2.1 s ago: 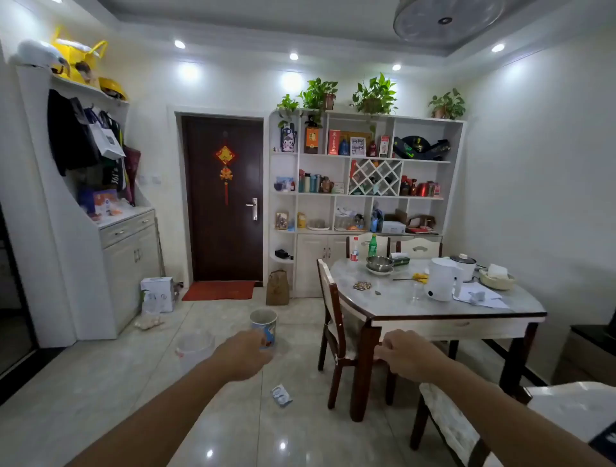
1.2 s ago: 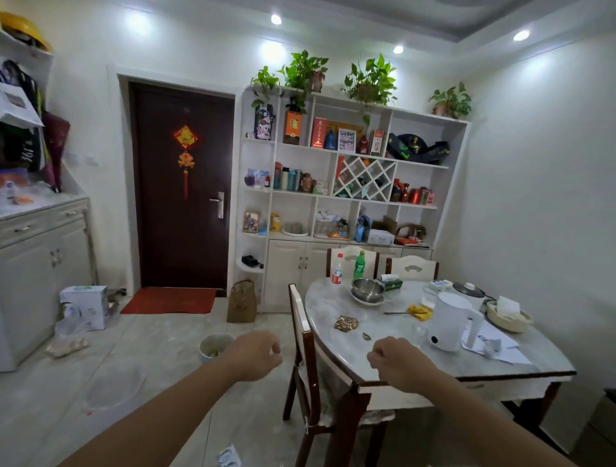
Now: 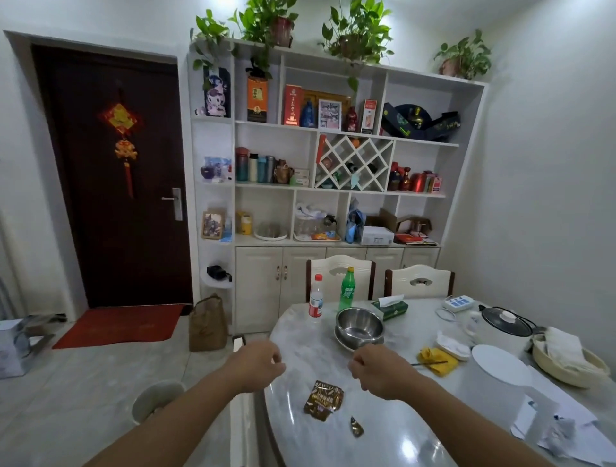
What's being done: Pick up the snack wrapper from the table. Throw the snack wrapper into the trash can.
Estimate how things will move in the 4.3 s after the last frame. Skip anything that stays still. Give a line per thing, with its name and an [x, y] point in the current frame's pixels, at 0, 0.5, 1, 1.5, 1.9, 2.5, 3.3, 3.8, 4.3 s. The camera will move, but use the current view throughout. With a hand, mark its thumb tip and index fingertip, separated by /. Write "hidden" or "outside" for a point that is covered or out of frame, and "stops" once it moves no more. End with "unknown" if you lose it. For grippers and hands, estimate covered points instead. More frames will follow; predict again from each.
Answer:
brown and gold snack wrapper: [323, 400] [323, 400] [323, 400] [325, 398] [324, 402] [298, 354] [258, 354] [228, 343] [283, 352]
small torn brown wrapper corner: [356, 427] [356, 427] [356, 427] [355, 422] [352, 421] [315, 365] hidden hidden hidden
left hand: [288, 361]/[281, 362] [300, 321]/[293, 327] [307, 371]/[300, 366] [322, 390]/[311, 391] [316, 398]/[312, 395] [296, 361]/[294, 360] [250, 362]/[250, 362] [217, 357]/[216, 353] [270, 352]/[270, 350]
right hand: [350, 360]/[361, 376] [345, 322]/[350, 332] [357, 384]/[356, 381] [351, 411]/[358, 403] [353, 412]/[360, 409] [321, 357]/[319, 357] [258, 363]/[258, 359] [274, 359]/[273, 360] [329, 383]/[330, 393]

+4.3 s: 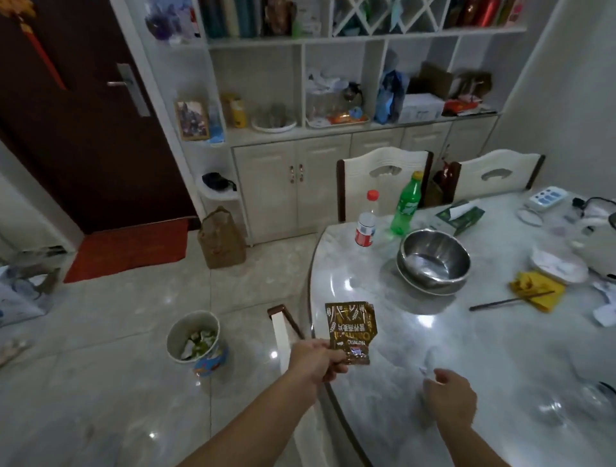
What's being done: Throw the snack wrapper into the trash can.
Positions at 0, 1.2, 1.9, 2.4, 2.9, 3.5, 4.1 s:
brown and gold snack wrapper: [350, 331] [269, 278] [101, 286] [137, 272] [165, 313] [197, 338] [201, 345]
left hand: [342, 356]/[340, 349] [247, 303]/[247, 297] [59, 318]/[67, 313] [115, 279]/[115, 274] [148, 305]/[148, 304] [182, 334]/[181, 332] [159, 314]/[166, 313]
right hand: [427, 373]/[428, 384] [256, 289]/[260, 289] [42, 318]/[45, 310] [130, 252]/[127, 252] [185, 275]/[182, 274] [192, 323]/[188, 324] [175, 302]/[170, 306]

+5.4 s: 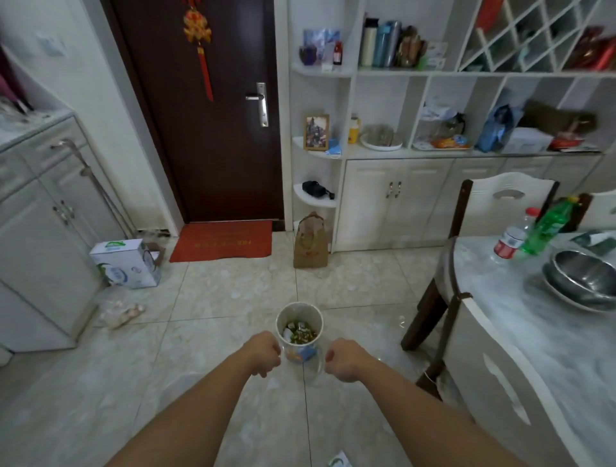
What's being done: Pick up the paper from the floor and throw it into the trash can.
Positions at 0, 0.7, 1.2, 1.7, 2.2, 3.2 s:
white and green paper milk pouch: [340, 462] [340, 462] [340, 462] [340, 462] outside [223, 428]
left hand: [277, 361]/[277, 358] outside outside outside outside [219, 451]/[220, 452]
right hand: [325, 361]/[327, 360] outside [375, 462]/[375, 466] outside outside [249, 425]/[249, 422]

